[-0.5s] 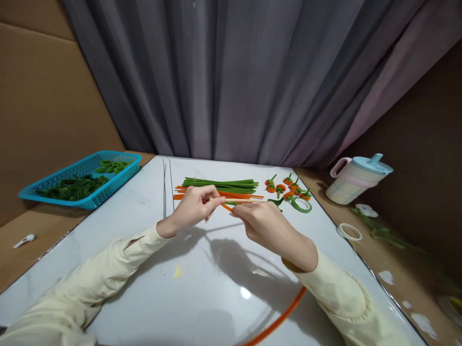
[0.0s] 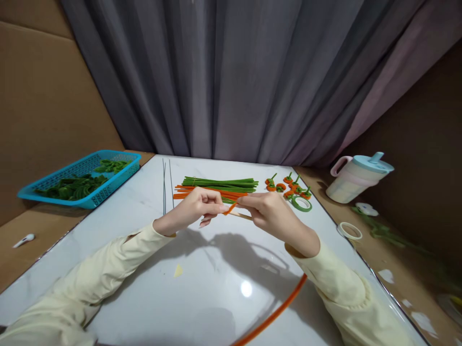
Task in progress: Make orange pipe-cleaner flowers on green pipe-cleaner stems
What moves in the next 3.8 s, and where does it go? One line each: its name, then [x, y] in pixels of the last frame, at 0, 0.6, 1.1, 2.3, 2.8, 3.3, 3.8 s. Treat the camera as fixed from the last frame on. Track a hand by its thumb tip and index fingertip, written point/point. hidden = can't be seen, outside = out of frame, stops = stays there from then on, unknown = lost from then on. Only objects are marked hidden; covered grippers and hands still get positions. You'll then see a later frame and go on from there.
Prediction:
wooden stick: [238, 215] [257, 224] [256, 230] [231, 191] [228, 210] [257, 233] [254, 220]
orange pipe cleaner: [292, 296] [310, 288] [304, 286] [280, 283] [290, 281] [313, 282] [306, 280]
left hand: [231, 207]/[220, 215] [233, 210]/[223, 218] [224, 216]/[233, 224] [216, 191]/[222, 192] [217, 204]/[217, 215] [230, 213]/[226, 225] [226, 206]/[229, 212]
right hand: [251, 207]/[238, 212] [236, 210]/[238, 220] [230, 217]/[230, 229] [227, 213]/[228, 227] [251, 213]/[235, 215] [236, 209]/[241, 221] [231, 204]/[238, 218]

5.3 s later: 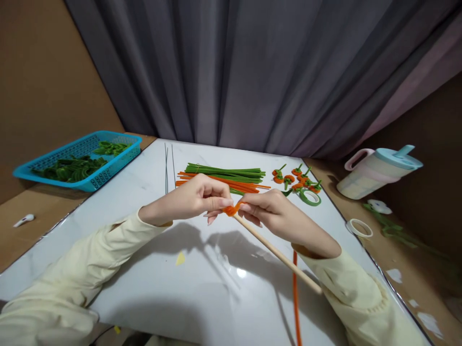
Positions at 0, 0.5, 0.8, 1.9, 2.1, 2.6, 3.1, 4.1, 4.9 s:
wooden stick: [261, 240] [267, 192] [265, 198] [245, 207] [250, 220] [263, 212] [267, 199] hidden [245, 158]
orange pipe cleaner: [295, 264] [290, 254] [281, 256] [318, 291] [322, 283] [303, 257] [259, 262] [310, 265] [263, 239]
left hand: [238, 202]/[225, 215] [236, 184]/[237, 188] [237, 183]/[240, 193] [216, 196]/[227, 208] [228, 199]/[233, 212] [234, 193]/[249, 184] [236, 182]/[239, 190] [201, 178]/[218, 180] [218, 155]/[228, 153]
right hand: [243, 207]/[251, 222] [240, 194]/[244, 210] [236, 194]/[237, 212] [267, 209]/[250, 211] [258, 206]/[252, 215] [241, 197]/[244, 213] [238, 193]/[232, 203] [265, 194]/[248, 194] [220, 171]/[227, 185]

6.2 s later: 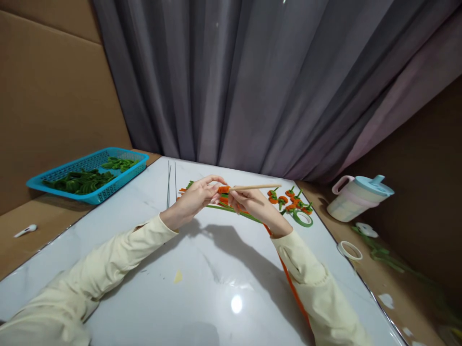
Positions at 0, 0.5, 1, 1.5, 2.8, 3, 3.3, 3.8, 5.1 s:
wooden stick: [244, 187] [240, 191] [226, 189] [240, 213] [243, 216] [249, 213] [239, 171] hidden [239, 186]
orange pipe cleaner: [283, 266] [267, 255] [221, 196] [278, 196] [233, 207] [231, 203] [225, 182] [292, 212] [248, 237]
left hand: [225, 188]/[227, 186] [218, 183]/[226, 188] [201, 190]/[220, 188] [223, 192]/[228, 201] [220, 200]/[234, 203] [226, 194]/[230, 203] [218, 192]/[221, 185] [213, 197]/[222, 203] [225, 194]/[234, 191]
right hand: [229, 192]/[230, 205] [223, 192]/[221, 205] [230, 206]/[227, 214] [242, 196]/[241, 204] [241, 200]/[248, 211] [236, 196]/[242, 208] [233, 188]/[235, 185] [237, 203]/[226, 198] [233, 189]/[228, 197]

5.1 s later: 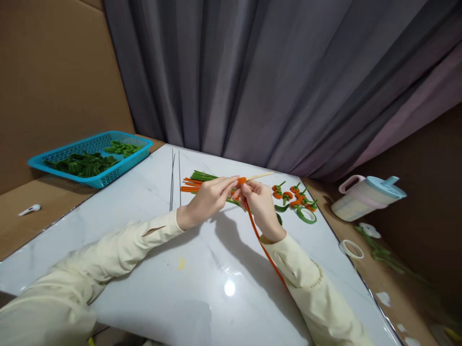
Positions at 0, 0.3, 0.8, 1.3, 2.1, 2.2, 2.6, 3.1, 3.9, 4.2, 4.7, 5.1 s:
wooden stick: [249, 179] [244, 191] [234, 213] [234, 206] [231, 209] [231, 206] [234, 202] [216, 179] [230, 198] [234, 198] [236, 187] [220, 189]
orange pipe cleaner: [256, 231] [237, 188] [230, 200] [229, 194] [223, 190] [223, 188] [222, 188] [219, 195] [225, 186] [224, 183] [231, 184] [238, 236]
left hand: [234, 186]/[243, 183] [218, 196]/[234, 196] [227, 191]/[224, 202] [242, 175]/[243, 176] [237, 171]/[255, 189] [235, 170]/[251, 188] [227, 162]/[241, 188] [226, 161]/[247, 182] [230, 154]/[251, 182] [227, 153]/[255, 177] [222, 153]/[254, 159] [240, 185]/[255, 188]
right hand: [242, 182]/[236, 190] [244, 196]/[237, 199] [236, 204]/[233, 212] [228, 197]/[231, 214] [231, 195]/[225, 202] [234, 195]/[224, 200] [228, 193]/[227, 202] [219, 197]/[218, 214] [253, 195]/[243, 204] [245, 191]/[246, 205] [227, 190]/[229, 201] [223, 194]/[225, 211]

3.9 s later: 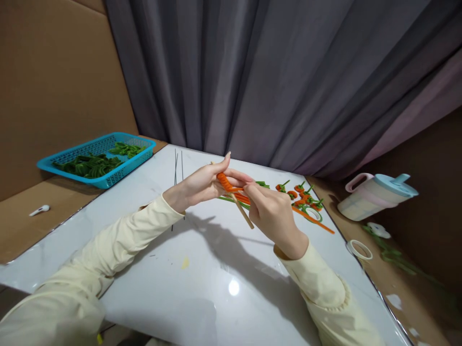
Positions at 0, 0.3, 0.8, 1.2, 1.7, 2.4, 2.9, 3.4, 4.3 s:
wooden stick: [234, 198] [238, 197] [240, 187] [224, 188] [230, 196] [237, 183] [231, 197] [230, 216] [227, 190]
orange pipe cleaner: [228, 185] [227, 183] [234, 183] [242, 236] [224, 184] [239, 183] [232, 192] [226, 200] [230, 214]
left hand: [232, 153]/[255, 181] [230, 152]/[258, 176] [225, 152]/[257, 158] [244, 185]/[259, 187] [231, 156]/[251, 180] [233, 158]/[264, 169] [247, 189]/[260, 167] [238, 180]/[251, 166] [249, 183]/[261, 172]
right hand: [257, 195]/[247, 204] [249, 190]/[249, 205] [230, 190]/[233, 201] [226, 194]/[229, 211] [246, 190]/[238, 189] [237, 188]/[237, 200] [234, 203]/[237, 217] [234, 217]/[233, 226] [228, 212]/[228, 227]

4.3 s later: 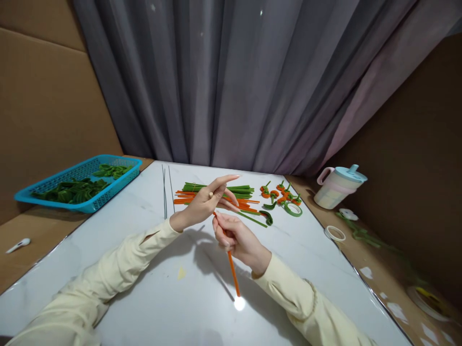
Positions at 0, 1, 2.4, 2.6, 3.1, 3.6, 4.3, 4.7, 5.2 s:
wooden stick: [212, 196] [217, 211] [217, 209] [205, 199] [216, 216] [206, 200] [219, 216] [212, 213] [214, 217]
orange pipe cleaner: [217, 216] [211, 203] [211, 205] [215, 214] [215, 212] stops
left hand: [228, 188]/[238, 177] [207, 169]/[214, 157] [212, 175]/[220, 171] [219, 184]/[229, 179] [215, 181]/[222, 175] [218, 177]/[225, 172] [212, 191]/[214, 180] [210, 177]/[215, 174] [215, 186]/[218, 180]
right hand: [215, 215]/[216, 229] [209, 222]/[207, 230] [210, 218]/[203, 235] [213, 219]/[214, 236] [223, 218]/[226, 225] [209, 215]/[207, 229] [215, 217]/[216, 230] [209, 219]/[209, 234] [220, 220]/[224, 224]

